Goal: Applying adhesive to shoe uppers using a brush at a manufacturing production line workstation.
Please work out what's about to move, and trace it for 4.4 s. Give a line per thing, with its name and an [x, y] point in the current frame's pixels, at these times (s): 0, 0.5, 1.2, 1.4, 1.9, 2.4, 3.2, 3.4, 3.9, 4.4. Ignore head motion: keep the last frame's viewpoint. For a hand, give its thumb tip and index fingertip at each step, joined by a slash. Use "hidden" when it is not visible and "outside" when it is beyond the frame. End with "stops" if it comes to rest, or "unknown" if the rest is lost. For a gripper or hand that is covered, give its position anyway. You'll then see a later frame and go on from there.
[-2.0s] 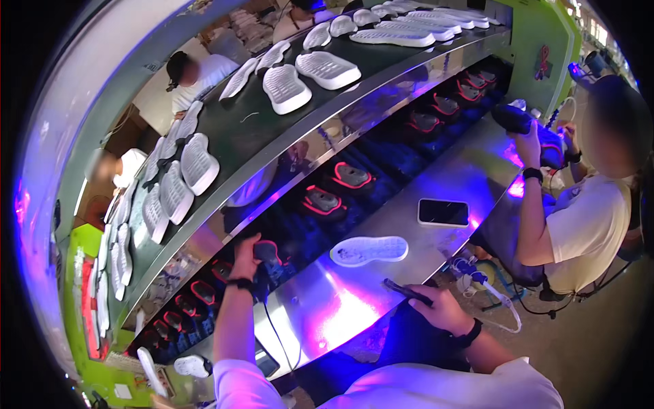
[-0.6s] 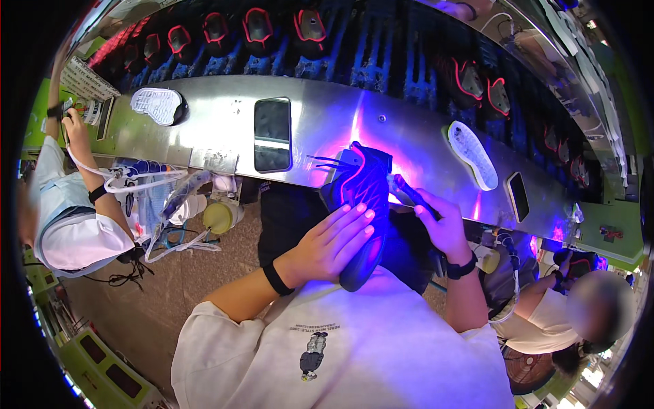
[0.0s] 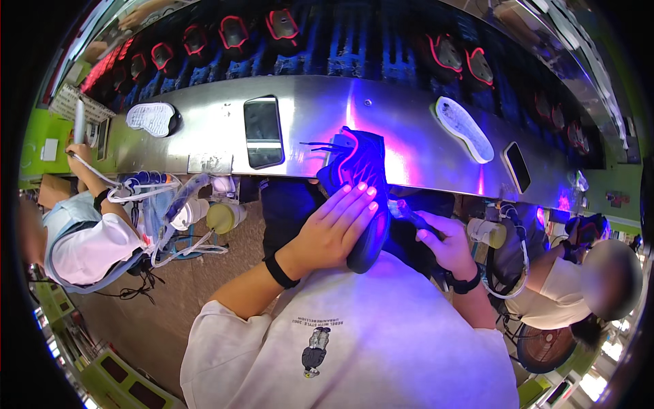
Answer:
black-handled adhesive brush: [416, 220] [439, 229] [476, 231] [485, 211] [482, 157] [481, 131] [471, 162] [469, 174] [477, 228] [488, 217]
black shoe upper with red trim: [360, 194] [377, 189] [407, 170] [414, 161] [424, 127] [409, 155] [414, 183] [413, 189] [402, 184] [404, 180]
left hand: [361, 237]/[374, 204] [400, 229]/[405, 179] [443, 196]/[441, 141] [448, 188]/[445, 131] [415, 149]/[425, 81] [399, 202]/[408, 121] [448, 182]/[435, 154] [441, 178]/[430, 160] [424, 165]/[412, 153] [429, 155]/[417, 150]
right hand: [417, 232]/[415, 211] [437, 242]/[434, 219] [469, 242]/[477, 219] [484, 231]/[491, 205] [473, 168]/[479, 141] [489, 147]/[486, 118] [478, 178]/[477, 157] [472, 189]/[473, 168] [485, 242]/[478, 223] [493, 230]/[491, 209]

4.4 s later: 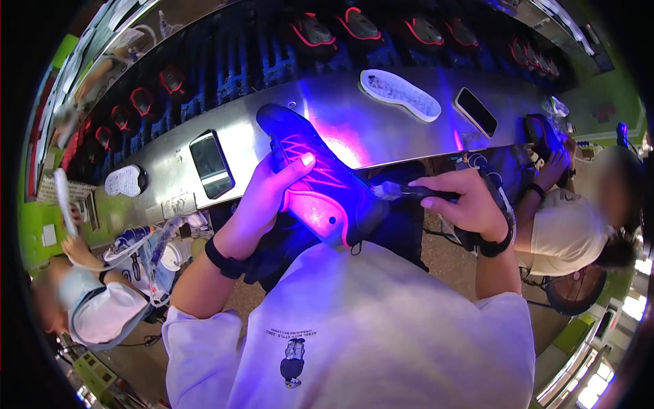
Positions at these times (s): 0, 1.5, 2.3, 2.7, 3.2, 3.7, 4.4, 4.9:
black-handled adhesive brush: [414, 192] [399, 144] [448, 125] [438, 129] [428, 125] [434, 132] [420, 137] [370, 135]
black shoe upper with red trim: [319, 176] [307, 197] [240, 84] [225, 57] stops
black shoe upper with red trim: [312, 34] [312, 34] [312, 34] [304, 38] [261, 38] [351, 35] [321, 97] [322, 187]
left hand: [309, 156]/[312, 147] [300, 159]/[336, 155] [213, 52]/[203, 48] [307, 10]/[295, 5] [252, 21]/[243, 17] [330, 20]/[318, 9] [313, 111]/[291, 83] [345, 223]/[325, 191]
right hand: [425, 206]/[415, 183] [397, 158]/[394, 138] [447, 148]/[446, 136] [438, 150]/[437, 137] [429, 145]/[427, 133] [434, 150]/[436, 139] [423, 152]/[422, 131] [380, 146]/[373, 128]

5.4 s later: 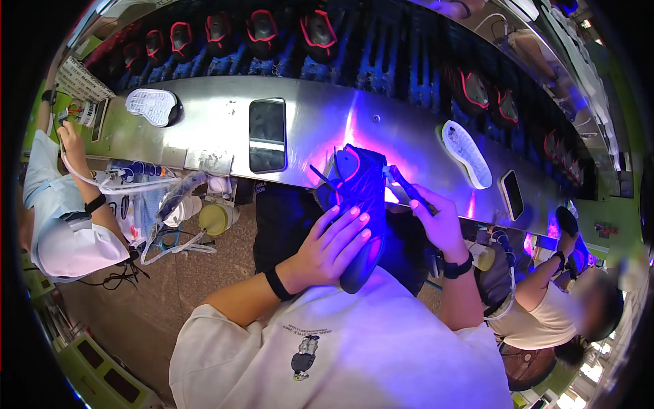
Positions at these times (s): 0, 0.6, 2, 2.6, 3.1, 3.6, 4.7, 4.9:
black-handled adhesive brush: [409, 189] [415, 237] [483, 231] [463, 179] [491, 181] [477, 200] [473, 243] [480, 244]
black shoe upper with red trim: [359, 213] [365, 215] [438, 179] [426, 132] [433, 187] [436, 214] [412, 203] [414, 207]
left hand: [358, 253]/[365, 231] [366, 256]/[379, 228] [449, 204]/[452, 150] [391, 173]/[413, 104] [413, 245]/[428, 156] [442, 231]/[437, 183] [417, 182]/[405, 169] [411, 173]/[410, 178]
right hand: [411, 202]/[408, 188] [416, 252]/[412, 232] [478, 248]/[487, 225] [460, 190]/[459, 171] [489, 201]/[493, 173] [480, 215]/[482, 194] [474, 257]/[470, 237] [481, 257]/[481, 236]

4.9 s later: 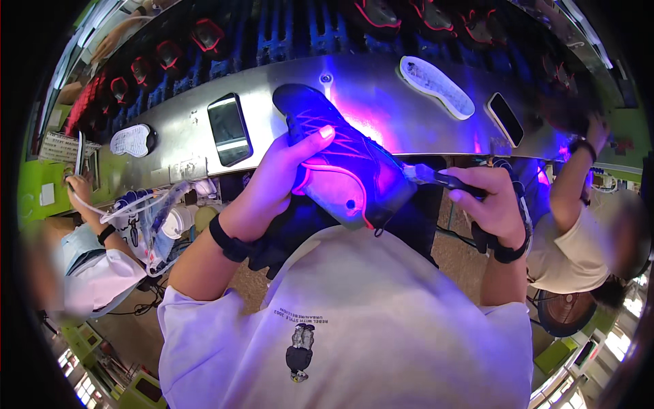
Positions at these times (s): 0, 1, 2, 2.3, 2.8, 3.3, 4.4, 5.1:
black-handled adhesive brush: [446, 181] [453, 115] [423, 132] [443, 137] [436, 128] [440, 126] [452, 139] [408, 128]
black shoe upper with red trim: [343, 160] [360, 145] [360, 103] [277, 41] [272, 21] stops
black shoe upper with red trim: [377, 13] [377, 13] [377, 13] [377, 13] [377, 13] outside [438, 54] [324, 160]
left hand: [325, 126]/[338, 130] [322, 139]/[366, 151] [358, 112]/[364, 66] [288, 25]/[268, 20] outside outside/[305, 1] [319, 41]/[323, 32] [353, 196]/[329, 154]
right hand: [451, 195]/[444, 171] [460, 138]/[453, 101] [418, 138]/[421, 114] [442, 160]/[443, 138] [446, 158]/[449, 138] [438, 147]/[440, 127] [447, 158]/[453, 140] [415, 141]/[409, 123]

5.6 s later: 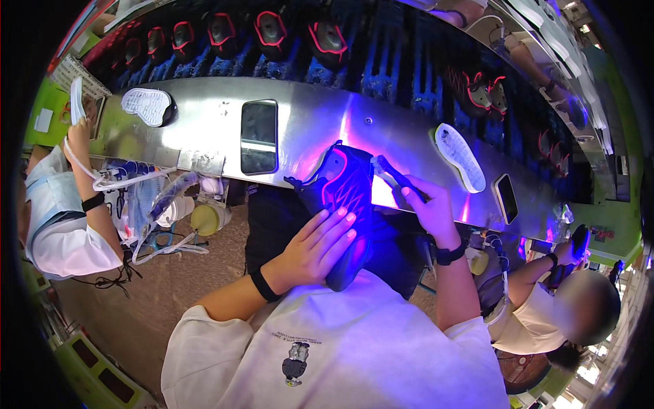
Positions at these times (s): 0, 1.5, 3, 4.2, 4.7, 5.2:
black-handled adhesive brush: [400, 179] [426, 253] [477, 162] [455, 208] [456, 259] [473, 254]
black shoe upper with red trim: [344, 210] [399, 217] [409, 156] [450, 220] [419, 208] [423, 207]
left hand: [340, 253]/[351, 232] [397, 246]/[410, 201] [378, 204]/[393, 126] [431, 211]/[418, 190] [417, 202]/[398, 170] [417, 185]/[407, 171]
right hand: [404, 190]/[404, 178] [427, 265]/[422, 248] [472, 181]/[473, 161] [457, 224]/[461, 205] [458, 269]/[455, 250] [474, 266]/[474, 247]

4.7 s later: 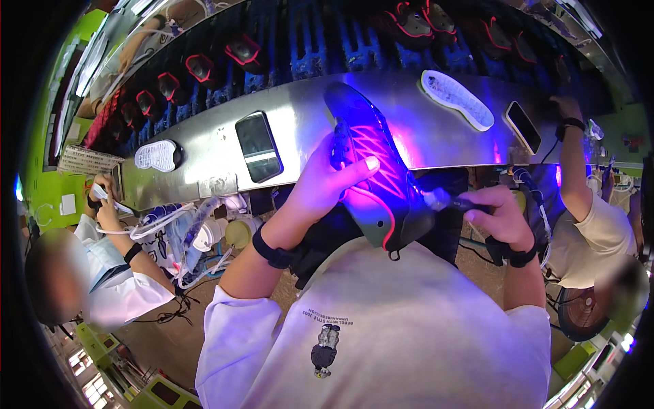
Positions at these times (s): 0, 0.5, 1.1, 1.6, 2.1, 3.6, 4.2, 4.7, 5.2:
black-handled adhesive brush: [458, 203] [475, 194] [483, 155] [431, 151] [420, 119] [477, 139] [488, 150] [484, 149] [453, 129]
black shoe upper with red trim: [376, 169] [376, 166] [386, 175] [353, 176] [350, 191] hidden hidden hidden hidden
black shoe upper with red trim: [411, 22] [411, 22] [411, 22] [411, 22] [411, 22] [337, 30] [396, 27] [390, 82] [380, 178]
left hand: [375, 162]/[361, 135] [369, 146]/[368, 134] [349, 151]/[386, 156] [325, 182]/[375, 200] [329, 174]/[358, 141] outside [417, 3]/outside [375, 54]/[372, 49] [412, 210]/[395, 166]
right hand: [463, 214]/[455, 195] [480, 206]/[473, 187] [496, 175]/[487, 149] [438, 167]/[427, 139] [423, 145]/[422, 122] [480, 164]/[480, 144] [486, 169]/[489, 154] [484, 163]/[487, 147] [461, 143]/[458, 125]

